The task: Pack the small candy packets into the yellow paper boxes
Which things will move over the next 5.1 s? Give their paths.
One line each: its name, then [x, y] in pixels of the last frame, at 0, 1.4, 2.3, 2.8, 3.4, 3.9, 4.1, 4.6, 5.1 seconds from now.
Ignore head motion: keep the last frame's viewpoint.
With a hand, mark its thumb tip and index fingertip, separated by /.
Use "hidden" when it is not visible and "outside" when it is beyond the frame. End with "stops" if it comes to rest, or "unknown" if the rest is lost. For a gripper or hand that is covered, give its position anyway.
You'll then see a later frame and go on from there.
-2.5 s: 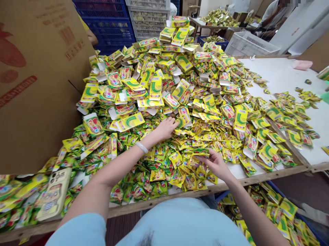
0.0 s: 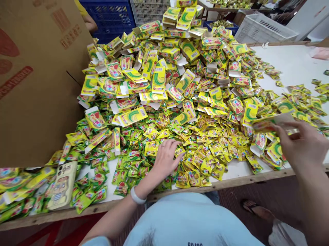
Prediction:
yellow paper box: [189, 111] [189, 111] [182, 113] [191, 150] [197, 163] [198, 168] [199, 167] [222, 152] hidden
bunch of small candy packets: hidden [184, 141] [226, 130] [197, 145] hidden hidden hidden hidden hidden
left hand: [185, 154]/[184, 144] [186, 148]/[182, 141] [187, 118]/[189, 116] [200, 160]/[198, 152] [203, 177]/[200, 170] [208, 183]/[198, 179] [208, 181]/[199, 177] [202, 170]/[205, 150] [178, 141]/[177, 142]
right hand: [261, 130]/[263, 129] [190, 144]/[189, 138] [221, 134]/[219, 131] [201, 147]/[196, 152] [206, 160]/[204, 162] [208, 159]/[207, 162] [208, 160]/[205, 166] [241, 153]/[237, 153] [201, 133]/[204, 134]

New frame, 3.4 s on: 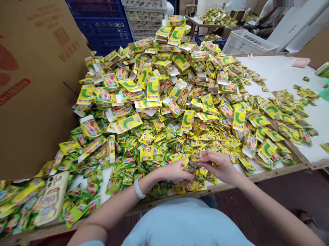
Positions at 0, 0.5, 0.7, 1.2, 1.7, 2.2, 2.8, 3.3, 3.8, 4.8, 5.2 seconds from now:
yellow paper box: [189, 166] [190, 171] [190, 170] [212, 154] hidden hidden hidden hidden hidden hidden hidden
yellow paper box: [188, 121] [188, 121] [188, 121] [188, 121] [188, 121] [188, 121] [188, 117] [186, 120] [185, 151] [253, 121] hidden
bunch of small candy packets: hidden hidden hidden hidden hidden [181, 140] [206, 144] [221, 139] [194, 137] hidden hidden
left hand: [197, 181]/[194, 173] [200, 186]/[192, 183] [200, 184]/[193, 180] [196, 174]/[198, 154] [173, 146]/[172, 147] [177, 140]/[176, 138] [186, 127]/[194, 122] [184, 125]/[190, 125] [200, 162]/[192, 160] [190, 146]/[194, 131] [180, 137]/[184, 132]
right hand: [198, 163]/[197, 165] [200, 163]/[199, 165] [200, 163]/[198, 169] [230, 155]/[228, 155] [195, 138]/[198, 138] [188, 145]/[188, 150] [204, 147]/[202, 145] [218, 140]/[218, 139] [194, 139]/[191, 135] [250, 125]/[252, 124] [189, 135]/[189, 133]

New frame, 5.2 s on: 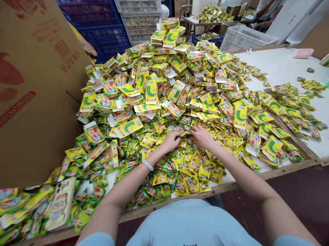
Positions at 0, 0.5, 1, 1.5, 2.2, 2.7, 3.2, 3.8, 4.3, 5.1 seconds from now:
yellow paper box: [207, 101] [207, 101] [207, 101] [185, 139] [187, 155] [191, 163] [269, 122] hidden hidden hidden
yellow paper box: [171, 109] [171, 109] [171, 109] [171, 109] [171, 109] [171, 109] [171, 109] [171, 109] [171, 109] [179, 133]
bunch of small candy packets: [185, 133] [189, 135] [222, 141] [194, 155] [199, 145] [198, 157] hidden hidden hidden hidden
bunch of small candy packets: hidden hidden hidden hidden hidden hidden hidden [203, 141] [187, 145] [225, 137]
left hand: [181, 139]/[186, 134] [186, 135]/[190, 141] [202, 116]/[205, 116] [188, 140]/[192, 138] [200, 167]/[197, 144] [199, 178]/[197, 150] [202, 148]/[204, 135] [189, 139]/[190, 136] [194, 156]/[193, 142] unknown
right hand: [190, 136]/[191, 135] [192, 137]/[198, 139] [222, 142]/[220, 139] [195, 157]/[191, 154] [201, 149]/[196, 148] [201, 162]/[201, 164] [263, 130]/[264, 129] [213, 141]/[209, 143] [193, 150]/[191, 147] [218, 140]/[219, 136]

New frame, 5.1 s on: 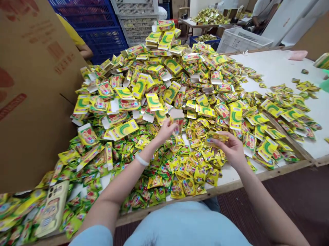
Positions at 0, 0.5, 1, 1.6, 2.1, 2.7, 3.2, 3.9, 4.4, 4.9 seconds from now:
yellow paper box: [175, 135] [181, 155] [189, 168] [262, 118] hidden hidden hidden hidden hidden hidden
yellow paper box: hidden [161, 112] [161, 112] [161, 112] [161, 112] [161, 112] [172, 124] [171, 167] [255, 117] hidden
bunch of small candy packets: [218, 138] [188, 151] hidden hidden hidden hidden hidden hidden hidden hidden
bunch of small candy packets: hidden hidden hidden hidden [182, 138] [191, 146] [216, 131] [186, 156] hidden hidden
right hand: [211, 141]/[213, 137] [188, 151]/[183, 153] [198, 165]/[200, 169] [257, 124]/[260, 119] [179, 138]/[184, 139] [192, 147]/[190, 146] [212, 136]/[214, 131] [191, 162]/[189, 163] [253, 123]/[256, 120] [190, 138]/[190, 134]

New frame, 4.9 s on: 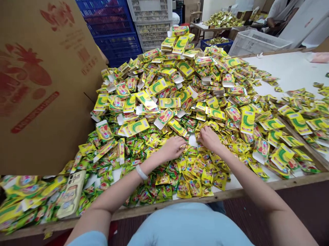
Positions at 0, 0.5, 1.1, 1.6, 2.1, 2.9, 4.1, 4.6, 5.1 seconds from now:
yellow paper box: [177, 128] [177, 128] [177, 128] [186, 127] [188, 156] [259, 123] [274, 103] stops
yellow paper box: [164, 119] [164, 119] [164, 119] [164, 119] [164, 119] [164, 119] [164, 119] [164, 119] [167, 128]
bunch of small candy packets: hidden [187, 139] [197, 143] [206, 149] [195, 148] hidden hidden hidden hidden
bunch of small candy packets: hidden hidden hidden hidden hidden hidden [186, 145] [188, 146] [205, 146]
left hand: [185, 149]/[189, 146] [187, 141]/[193, 138] [197, 146]/[201, 143] [183, 133]/[189, 126] [200, 171]/[198, 159] [192, 147]/[193, 142] [181, 146]/[182, 142] [182, 150]/[183, 143] [162, 129]/[162, 130]
right hand: [198, 138]/[199, 134] [218, 129]/[218, 128] [199, 147]/[197, 140] [204, 152]/[203, 150] [199, 153]/[191, 155] [254, 131]/[257, 129] [189, 147]/[187, 142] [192, 148]/[193, 144] [204, 151]/[200, 147]

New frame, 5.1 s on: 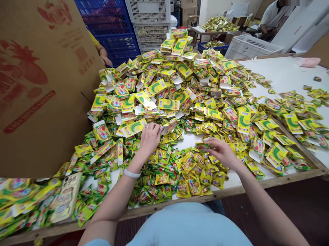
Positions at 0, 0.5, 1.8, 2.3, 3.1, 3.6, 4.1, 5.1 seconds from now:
yellow paper box: [168, 128] [172, 136] [224, 140] hidden hidden hidden hidden hidden
yellow paper box: hidden hidden hidden hidden hidden hidden [179, 114] [189, 163]
bunch of small candy packets: [204, 146] [190, 150] hidden hidden hidden hidden hidden hidden
bunch of small candy packets: hidden hidden hidden [199, 144] [190, 145] [211, 139] [225, 134] [196, 160]
left hand: [162, 129]/[161, 130] [177, 139]/[180, 132] [197, 166]/[197, 151] [188, 156]/[186, 151] [195, 150]/[189, 150] [192, 128]/[196, 127] [185, 121]/[184, 118] [200, 183]/[196, 172]
right hand: [203, 150]/[199, 147] [192, 154]/[189, 149] [231, 144]/[226, 145] [199, 145]/[202, 144] [196, 141]/[197, 144] [209, 143]/[209, 138] [219, 135]/[220, 134] [200, 162]/[196, 165]

